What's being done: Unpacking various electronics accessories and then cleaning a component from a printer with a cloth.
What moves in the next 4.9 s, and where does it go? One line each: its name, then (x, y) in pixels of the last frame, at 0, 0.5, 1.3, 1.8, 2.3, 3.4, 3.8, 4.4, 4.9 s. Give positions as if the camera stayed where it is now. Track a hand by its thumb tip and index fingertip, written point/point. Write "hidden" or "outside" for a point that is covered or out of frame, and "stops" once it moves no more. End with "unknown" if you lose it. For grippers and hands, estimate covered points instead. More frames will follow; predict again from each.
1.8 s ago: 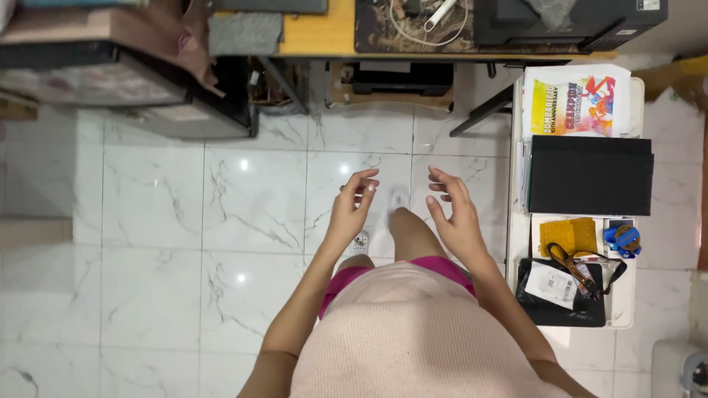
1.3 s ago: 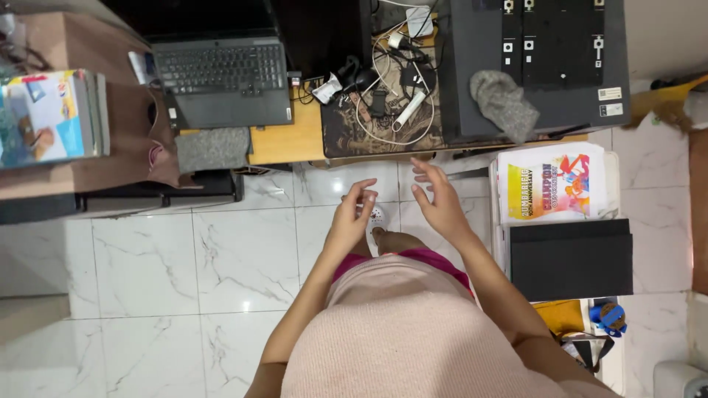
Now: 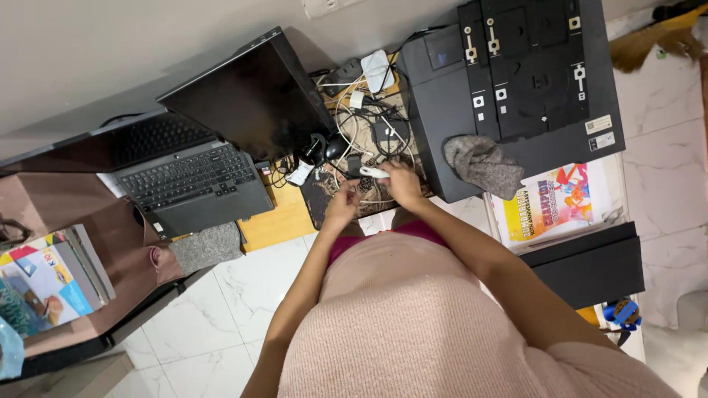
slim white handheld device: (374, 172) (365, 188) (285, 220) (288, 208) (288, 224) (201, 326) (128, 382) outside hidden
left hand: (360, 194)/(357, 181) (371, 195)/(371, 179) (276, 220)/(291, 220) (270, 205)/(293, 200) (264, 220)/(288, 209) (173, 352)/(180, 332) outside/(100, 392) outside outside
right hand: (382, 179)/(380, 172) (369, 204)/(367, 187) (346, 181)/(343, 174) (333, 189)/(340, 186) (316, 220)/(315, 209) (197, 350)/(199, 322) (116, 396)/(125, 377) outside outside

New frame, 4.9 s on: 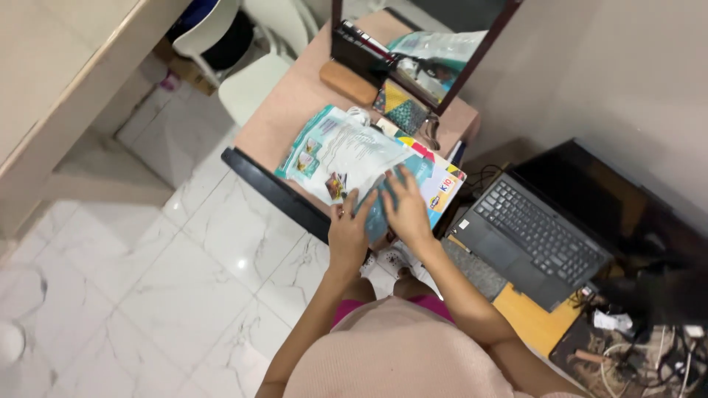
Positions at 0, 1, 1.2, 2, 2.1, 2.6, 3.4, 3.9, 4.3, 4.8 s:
left hand: (356, 227)/(373, 196) (468, 344)/(494, 352) (501, 385)/(530, 396) outside outside outside (680, 368)/(676, 359) outside outside outside
right hand: (388, 195)/(391, 177) (502, 377)/(508, 364) outside outside outside outside outside/(701, 366) outside outside outside

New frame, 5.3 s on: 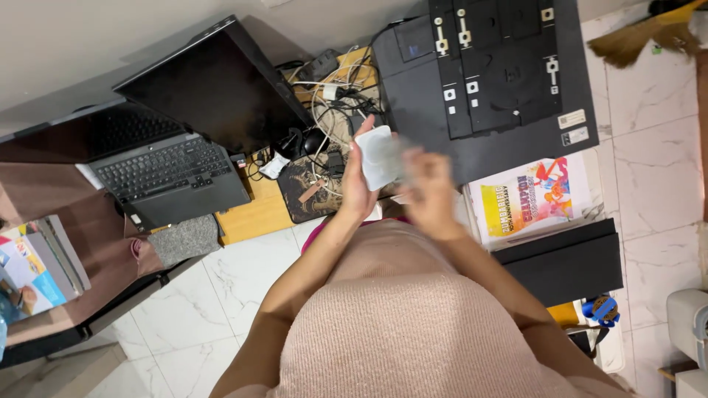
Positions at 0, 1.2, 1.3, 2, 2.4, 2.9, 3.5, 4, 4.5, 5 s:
white rectangular power bank: (379, 157) (399, 161) (394, 182) (392, 173) (394, 189) (349, 214) (238, 328) (163, 396) outside outside
gray cleaning cloth: (407, 166) (375, 165) (396, 152) (450, 162) (398, 177) (455, 149) (455, 149) (455, 149) hidden hidden
left hand: (350, 142)/(373, 118) (377, 169)/(389, 142) (377, 171)/(395, 149) (350, 155)/(387, 133) (373, 171)/(387, 154) (350, 193)/(341, 189) (226, 314)/(228, 304) outside/(132, 394) outside outside
right hand: (398, 183)/(405, 150) (396, 168)/(390, 146) (413, 155)/(409, 144) (475, 146)/(466, 134) (406, 191)/(399, 177) (383, 193)/(372, 196) (246, 311)/(248, 304) (178, 376)/(177, 355) outside/(91, 395) outside

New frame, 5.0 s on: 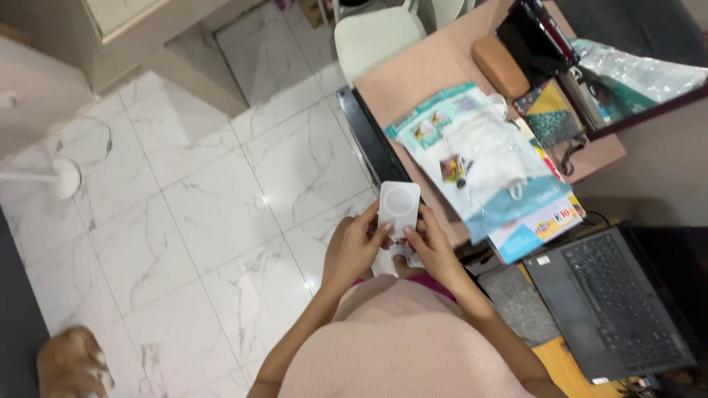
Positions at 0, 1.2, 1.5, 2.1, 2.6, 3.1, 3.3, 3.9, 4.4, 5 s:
white rectangular power bank: (398, 209) (421, 73) (439, 64) (438, 60) (438, 60) (438, 60) (438, 60) hidden hidden hidden
left hand: (391, 227)/(385, 199) (406, 80)/(422, 63) (423, 70)/(438, 53) (402, 60)/(425, 38) (365, 110)/(387, 115) (337, 259)/(349, 271) (328, 314)/(341, 326) outside outside outside
right hand: (404, 231)/(408, 203) (413, 87)/(439, 80) (430, 79)/(456, 76) (410, 70)/(442, 71) (348, 115)/(373, 124) (326, 266)/(344, 278) (317, 319)/(336, 331) outside outside outside

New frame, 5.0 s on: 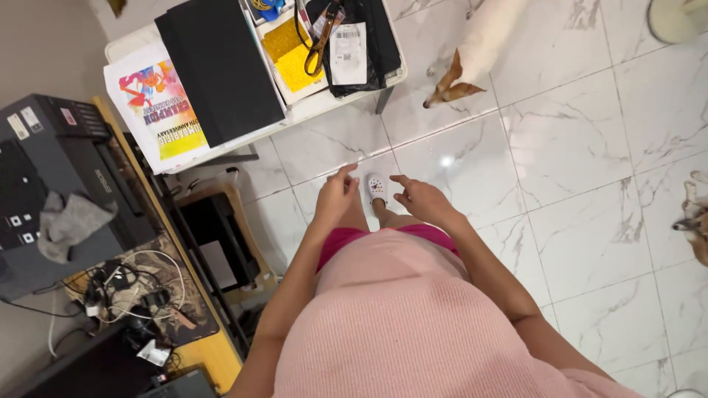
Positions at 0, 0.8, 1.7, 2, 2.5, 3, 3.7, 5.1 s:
ID badge with black lanyard: (324, 30) outside outside outside outside outside outside outside
left hand: (357, 181)/(355, 167) (341, 29)/(332, 3) outside outside outside outside outside (359, 16)/outside
right hand: (395, 198)/(392, 178) (377, 74)/(378, 61) outside outside outside outside outside outside/(363, 3)

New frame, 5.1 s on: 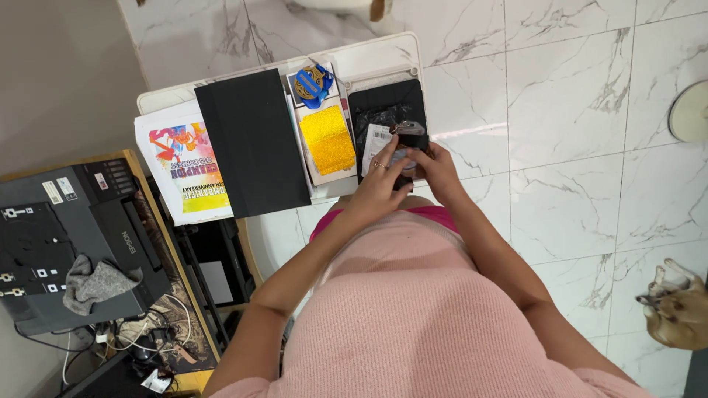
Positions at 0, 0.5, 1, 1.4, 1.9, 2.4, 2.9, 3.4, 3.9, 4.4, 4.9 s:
ID badge with black lanyard: (407, 146) (388, 156) (373, 136) (333, 100) (307, 93) stops
left hand: (404, 182)/(406, 156) (386, 166)/(375, 152) (378, 170)/(361, 133) (314, 123)/(301, 106) (318, 122)/(305, 104) (307, 110)/(296, 92) (312, 124)/(304, 104) (319, 197)/(304, 179) (287, 321)/(266, 315) outside outside
right hand: (410, 152)/(408, 149) (395, 167)/(392, 159) (375, 136)/(372, 132) (337, 99)/(337, 85) (306, 85)/(299, 69) (314, 74)/(310, 71) (319, 95)/(313, 81) (341, 172)/(330, 164) (298, 288)/(285, 288) outside outside

